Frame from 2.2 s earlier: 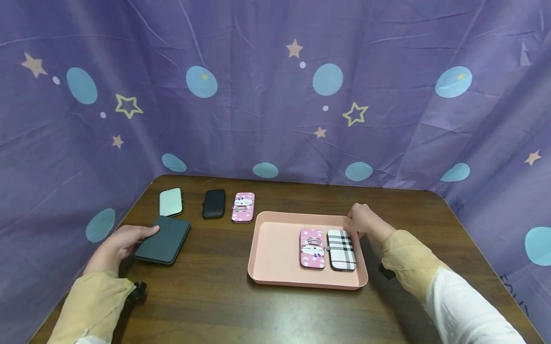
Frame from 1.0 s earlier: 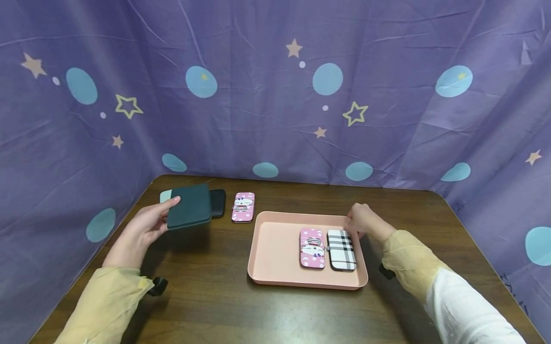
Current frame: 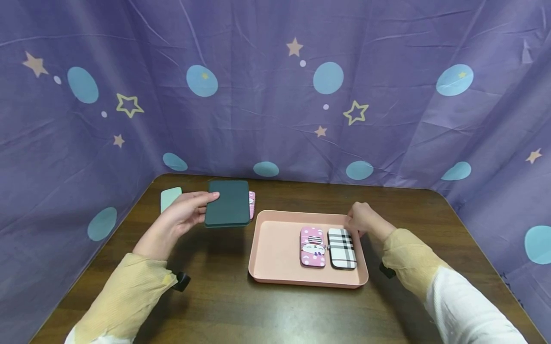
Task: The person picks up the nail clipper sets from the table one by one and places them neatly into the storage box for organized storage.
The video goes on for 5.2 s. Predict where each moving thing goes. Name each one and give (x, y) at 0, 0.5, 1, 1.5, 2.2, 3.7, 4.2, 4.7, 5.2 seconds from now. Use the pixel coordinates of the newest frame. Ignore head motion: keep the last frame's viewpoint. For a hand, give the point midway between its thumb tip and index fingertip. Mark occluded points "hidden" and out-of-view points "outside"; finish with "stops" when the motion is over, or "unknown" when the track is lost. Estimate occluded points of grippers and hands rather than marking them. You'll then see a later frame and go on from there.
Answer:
large dark green case: (227, 204) (243, 210) (257, 215) (269, 223) (280, 237) (280, 242) (279, 245) stops
left hand: (212, 197) (228, 202) (242, 205) (255, 213) (267, 225) (272, 231) stops

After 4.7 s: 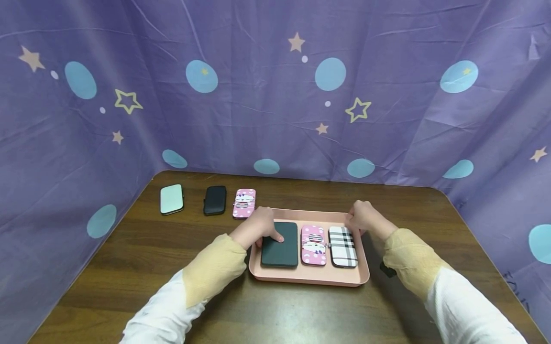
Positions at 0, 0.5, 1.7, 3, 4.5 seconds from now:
left hand: (269, 230) (270, 231) (238, 198) (233, 196) (236, 192)

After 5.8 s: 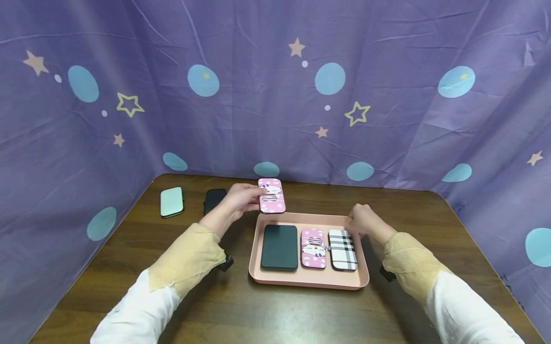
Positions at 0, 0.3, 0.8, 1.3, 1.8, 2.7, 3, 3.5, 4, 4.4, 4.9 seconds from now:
pink cartoon case: (271, 195) (283, 198) (307, 207) (329, 222) (339, 234) (347, 246) stops
left hand: (259, 191) (271, 193) (294, 202) (317, 215) (327, 229) (335, 241) (335, 242) (332, 245) (330, 245) (326, 245) (319, 240)

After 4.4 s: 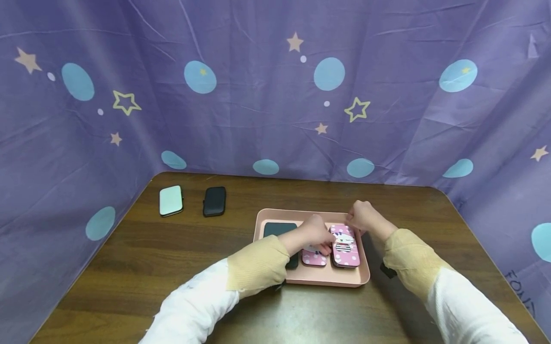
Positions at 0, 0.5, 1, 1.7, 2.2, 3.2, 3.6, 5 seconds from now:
left hand: (327, 243) (319, 238) (304, 222) (257, 211) (232, 198) (201, 198) stops

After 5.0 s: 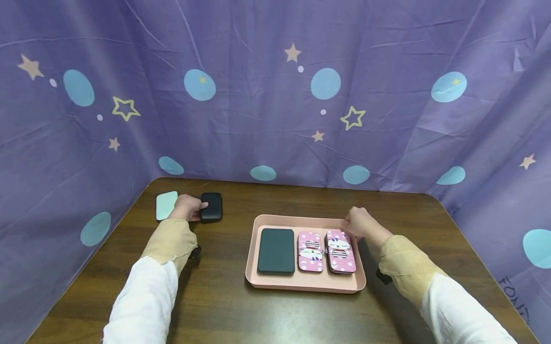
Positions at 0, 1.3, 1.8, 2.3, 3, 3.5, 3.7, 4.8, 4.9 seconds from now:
small black case: (211, 206) (222, 200) (238, 193) (254, 192) (277, 199) (298, 206) (304, 211) (313, 245) (313, 245)
left hand: (197, 204) (209, 199) (225, 193) (240, 191) (265, 197) (286, 205) (292, 210) (302, 240) (302, 241)

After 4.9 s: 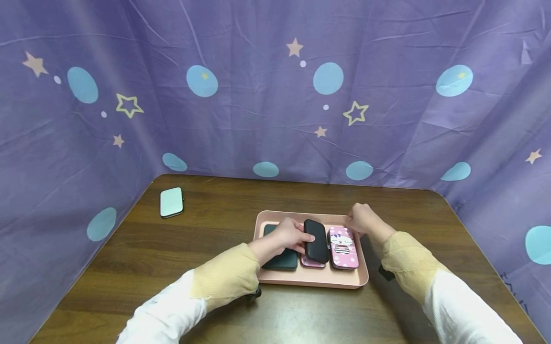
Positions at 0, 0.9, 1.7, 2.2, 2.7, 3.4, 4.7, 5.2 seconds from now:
left hand: (304, 237) (303, 244) (300, 244) (294, 230) (274, 209) (228, 195) (158, 199) (156, 204)

